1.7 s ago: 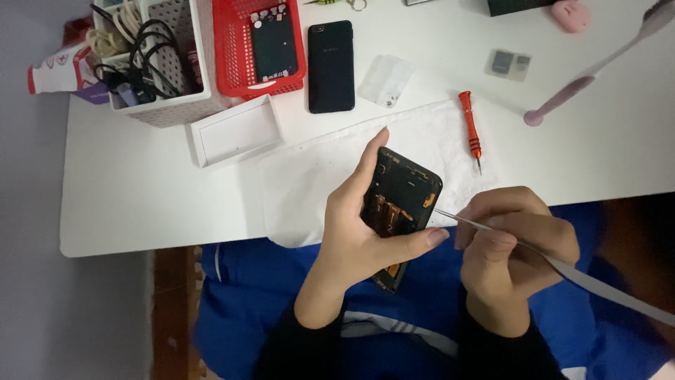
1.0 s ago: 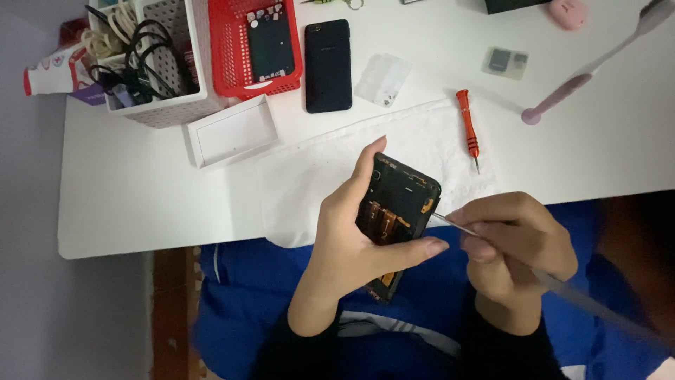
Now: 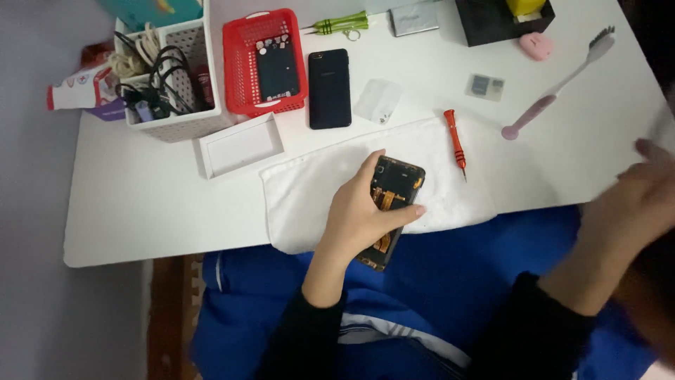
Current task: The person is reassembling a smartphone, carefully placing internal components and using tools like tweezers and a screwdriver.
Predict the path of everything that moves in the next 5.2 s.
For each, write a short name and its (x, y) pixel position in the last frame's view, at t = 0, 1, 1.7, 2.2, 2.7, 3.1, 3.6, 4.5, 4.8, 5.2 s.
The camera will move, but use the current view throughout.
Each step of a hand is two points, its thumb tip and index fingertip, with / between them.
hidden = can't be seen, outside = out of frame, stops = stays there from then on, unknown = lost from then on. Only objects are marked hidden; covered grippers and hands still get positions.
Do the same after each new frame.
opened black smartphone with exposed internals: (389, 207) (390, 193) (392, 193) (390, 194) (380, 189) (380, 190) (384, 191) (375, 192) (379, 195) (379, 198)
metal tweezers: (660, 127) (546, 144) stops
left hand: (422, 209)/(382, 151) (422, 194)/(370, 133) (420, 196)/(380, 134) (414, 196)/(372, 135) (401, 193)/(360, 128) (399, 193)/(361, 128) (404, 191)/(369, 131) (398, 193)/(353, 129) (404, 196)/(359, 129) (409, 211)/(371, 132)
right hand: (652, 169)/(637, 144) (424, 173)/(424, 175) (429, 175)/(427, 179) (426, 174)/(423, 173) (413, 174)/(410, 172) (409, 170)/(407, 173) (418, 174)/(416, 172) (413, 175)/(416, 156) (414, 178)/(417, 167) (416, 190)/(421, 179)

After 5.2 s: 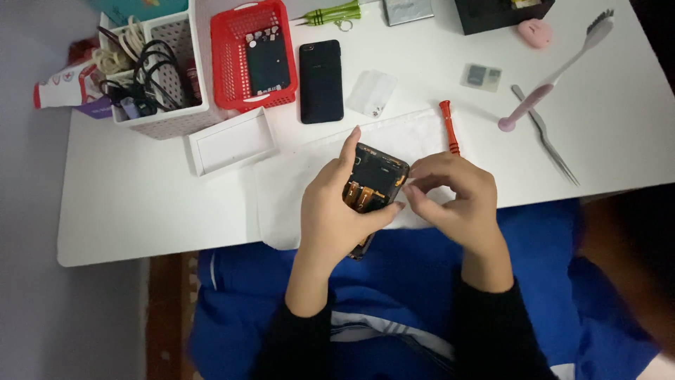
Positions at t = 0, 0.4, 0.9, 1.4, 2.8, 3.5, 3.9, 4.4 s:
opened black smartphone with exposed internals: (367, 195) (363, 196) (356, 188) (334, 185) (342, 188) (349, 188) (328, 188) (302, 186)
small black SIM tray: hidden hidden (392, 174) (424, 152) (464, 148) stops
left hand: (399, 208)/(357, 127) (394, 211)/(362, 132) (380, 196)/(342, 122) (369, 184)/(307, 116) (333, 153)/(328, 143) (344, 157)/(349, 139) (328, 161)/(317, 131) (295, 160)/(278, 129)
right hand: (407, 186)/(411, 175) (403, 193)/(412, 187) (396, 178)/(395, 177) (432, 158)/(436, 157) (368, 243)/(361, 225) (358, 247)/(353, 214) (349, 246)/(343, 220) (379, 229)/(377, 221)

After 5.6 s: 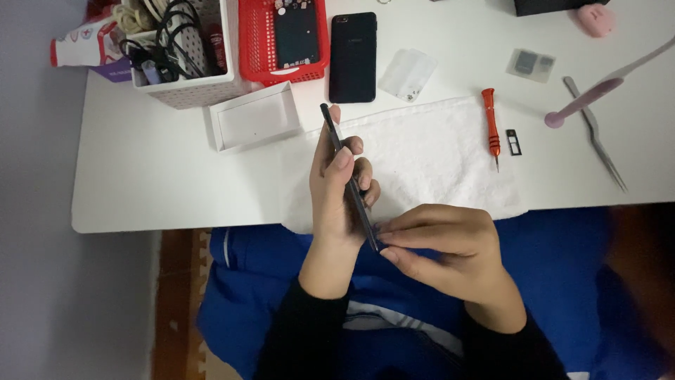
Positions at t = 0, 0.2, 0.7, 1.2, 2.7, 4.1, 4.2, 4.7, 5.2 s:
opened black smartphone with exposed internals: (351, 179) (350, 179) (354, 183) (352, 184) (347, 186) (397, 195) (401, 196) (418, 204) (430, 206)
left hand: (349, 148)/(336, 112) (350, 149)/(337, 112) (353, 153)/(336, 113) (350, 152)/(334, 114) (365, 178)/(310, 108) (404, 238)/(381, 111) (413, 241)/(389, 111) (437, 256)/(414, 128) (461, 245)/(441, 126)
right hand: (382, 250)/(380, 241) (382, 248)/(382, 242) (389, 248)/(385, 239) (384, 250)/(382, 241) (382, 255)/(382, 249) (406, 235)/(414, 233) (410, 232)/(418, 230) (430, 219)/(441, 217) (451, 208)/(457, 213)

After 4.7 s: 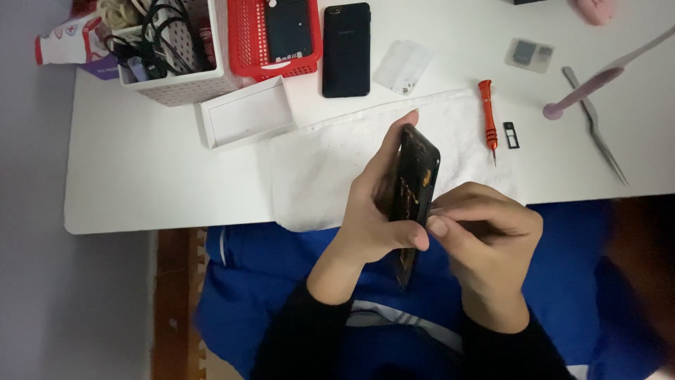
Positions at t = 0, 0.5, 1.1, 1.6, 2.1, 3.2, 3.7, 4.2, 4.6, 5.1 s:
opened black smartphone with exposed internals: (413, 203) (426, 205) (436, 216) (434, 218) (420, 213) (426, 234) (422, 234) (417, 236) (417, 222) (418, 223)
left hand: (432, 256)/(409, 124) (457, 245)/(436, 122) (469, 260)/(465, 140) (462, 263)/(460, 143) (442, 247)/(444, 145) (431, 262)/(467, 180) (430, 260)/(458, 180) (418, 263)/(457, 183) (433, 254)/(449, 169) (430, 250)/(451, 169)
right hand: (426, 217)/(438, 216) (447, 206)/(454, 211) (477, 204)/(488, 175) (478, 211)/(477, 197) (463, 227)/(470, 133) (458, 229)/(433, 186) (450, 232)/(440, 185) (448, 235)/(445, 187) (449, 220)/(444, 175) (452, 224)/(431, 176)

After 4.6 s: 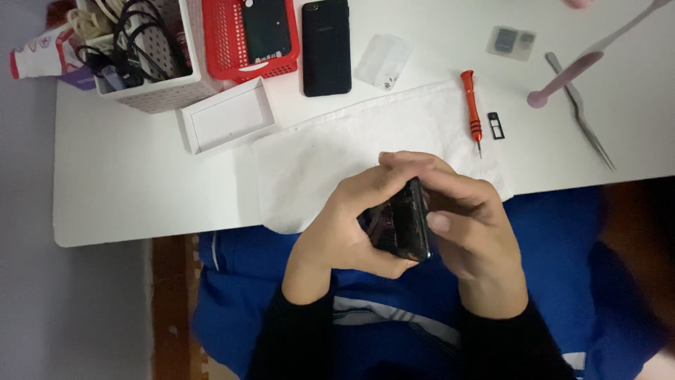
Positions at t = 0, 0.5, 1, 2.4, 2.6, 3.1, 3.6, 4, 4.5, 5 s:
opened black smartphone with exposed internals: (399, 223) (401, 223) (405, 228) (387, 216) (390, 203) (367, 194) (354, 184) stops
left hand: (419, 253)/(428, 167) (416, 248)/(431, 167) (417, 260)/(438, 175) (411, 260)/(419, 162) (413, 239)/(402, 125) (352, 159)/(354, 104) (337, 148)/(339, 107) (337, 149)/(338, 107) (330, 151)/(327, 106) (361, 182)/(325, 104)
right hand: (430, 219)/(421, 175) (433, 223)/(411, 174) (438, 227)/(405, 174) (443, 212)/(407, 161) (427, 220)/(412, 154) (380, 242)/(371, 171) (373, 256)/(359, 181) (372, 260)/(358, 183) (379, 261)/(354, 187) (391, 260)/(360, 191)

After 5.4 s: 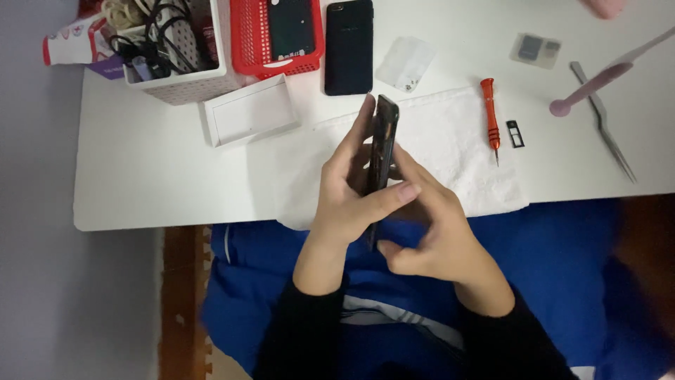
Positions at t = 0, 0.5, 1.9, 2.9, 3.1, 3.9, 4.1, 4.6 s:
opened black smartphone with exposed internals: (380, 169) (392, 156) (408, 134) (411, 134) (411, 133) (414, 133) (410, 136) (408, 131)
left hand: (413, 184)/(374, 99) (406, 167)/(391, 110) (430, 189)/(428, 160) (429, 197)/(427, 170) (431, 193)/(429, 167) (426, 183)/(420, 167) (420, 180)/(409, 163) (422, 157)/(392, 131)
right hand: (387, 239)/(391, 141) (384, 223)/(406, 127) (428, 180)/(420, 144) (432, 181)/(422, 154) (435, 181)/(424, 154) (427, 189)/(423, 162) (424, 192)/(422, 164) (421, 195)/(420, 150)

